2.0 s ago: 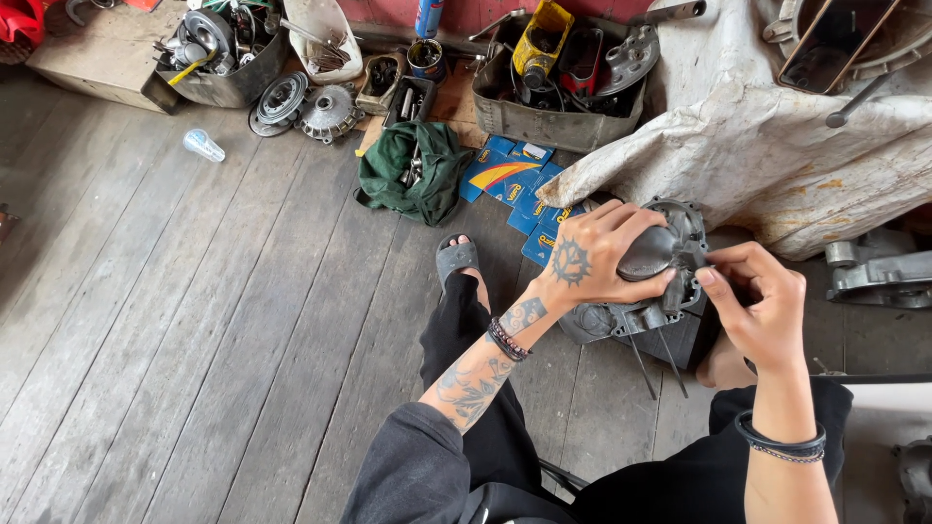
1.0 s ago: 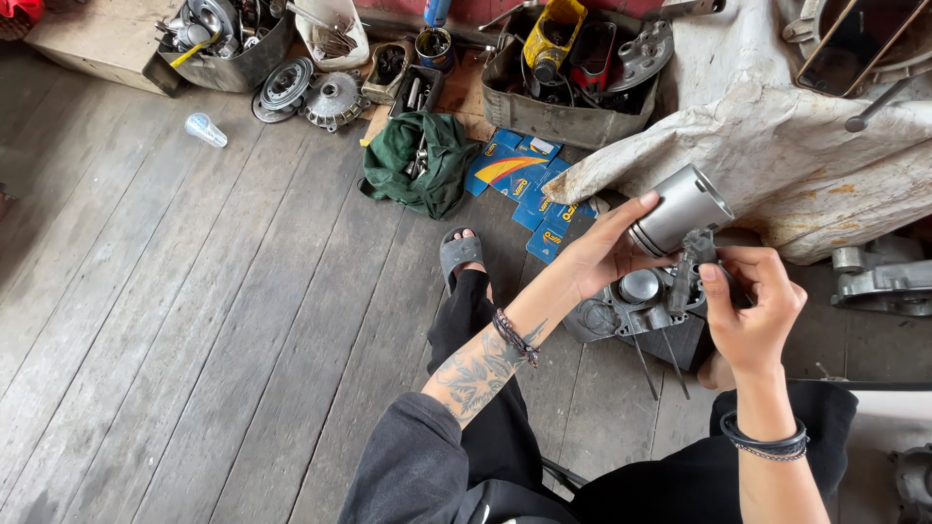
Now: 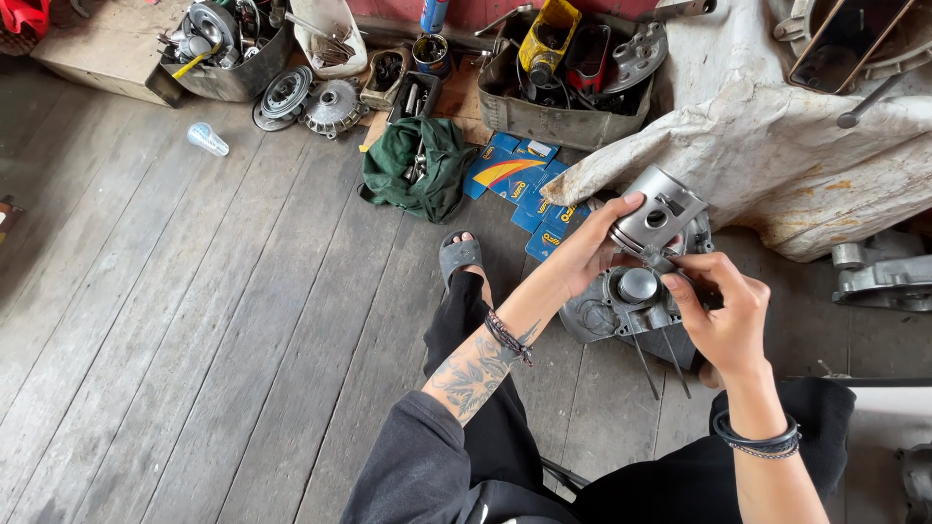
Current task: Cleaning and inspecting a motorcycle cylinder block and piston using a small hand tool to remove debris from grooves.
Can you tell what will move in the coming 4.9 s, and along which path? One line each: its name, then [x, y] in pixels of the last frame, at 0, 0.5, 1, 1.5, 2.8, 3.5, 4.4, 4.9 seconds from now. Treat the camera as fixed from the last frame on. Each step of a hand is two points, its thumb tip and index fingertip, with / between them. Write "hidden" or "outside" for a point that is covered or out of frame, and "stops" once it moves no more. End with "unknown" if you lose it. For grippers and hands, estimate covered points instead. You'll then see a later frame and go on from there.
silver metal piston: [657, 213] [654, 218] [648, 210] [643, 213] [646, 225] [650, 230] [656, 227] [660, 227]
small black-handled wire brush: [699, 284] [701, 286] [698, 288] [699, 288] [707, 269] [712, 270] [733, 258] [755, 257]
left hand: [635, 198]/[659, 213] [625, 193]/[646, 218] [650, 214]/[642, 194] [652, 218]/[648, 186] [665, 237]/[661, 191] [662, 238]/[667, 213] [680, 265]/[654, 199] [681, 261]/[656, 195]
right hand: [664, 278]/[679, 268] [666, 277]/[680, 267] [661, 273]/[671, 272] [670, 270]/[677, 273] [694, 256]/[692, 273] [699, 259]/[702, 268] [693, 266]/[711, 248] [705, 262]/[725, 243]

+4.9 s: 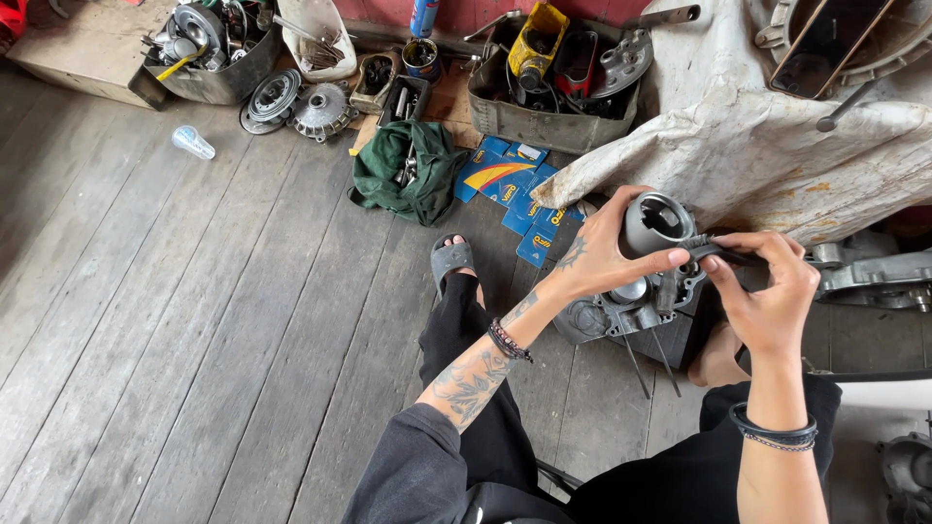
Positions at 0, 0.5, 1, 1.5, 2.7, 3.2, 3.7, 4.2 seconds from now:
small black-handled wire brush: [748, 258] [724, 263] [735, 258] [726, 263] [731, 263] [724, 262] [729, 262] [721, 264]
left hand: [679, 261]/[652, 197] [659, 230]/[654, 193] [662, 232]/[650, 190] [667, 242]/[647, 189] stops
right hand: [700, 263]/[720, 244] [673, 275]/[694, 259] [687, 267]/[707, 251] [672, 277]/[696, 261] [678, 270]/[703, 256] [669, 273]/[695, 258] [675, 272]/[701, 259] [666, 279]/[691, 261]

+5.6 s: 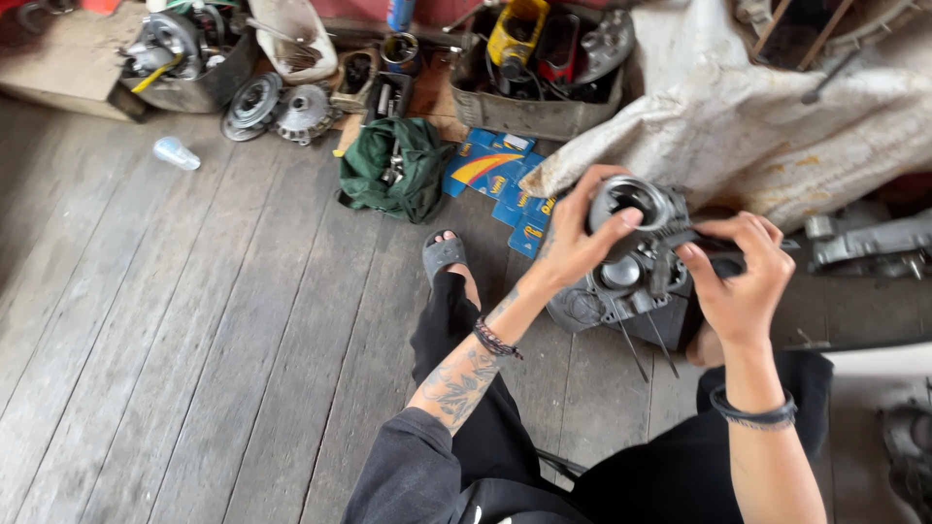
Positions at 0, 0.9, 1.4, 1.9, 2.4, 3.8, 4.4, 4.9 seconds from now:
small black-handled wire brush: [724, 240] [722, 246] [726, 246] [710, 251] stops
left hand: [637, 217]/[630, 177] [626, 213]/[635, 182] [628, 218]/[635, 185] [630, 217]/[639, 186] [631, 216]/[638, 186] [626, 219]/[632, 195] stops
right hand: [676, 250]/[697, 237] [670, 251]/[690, 231] [671, 253]/[691, 234] [653, 264]/[675, 243] [648, 263]/[672, 245] [663, 258]/[684, 244] stops

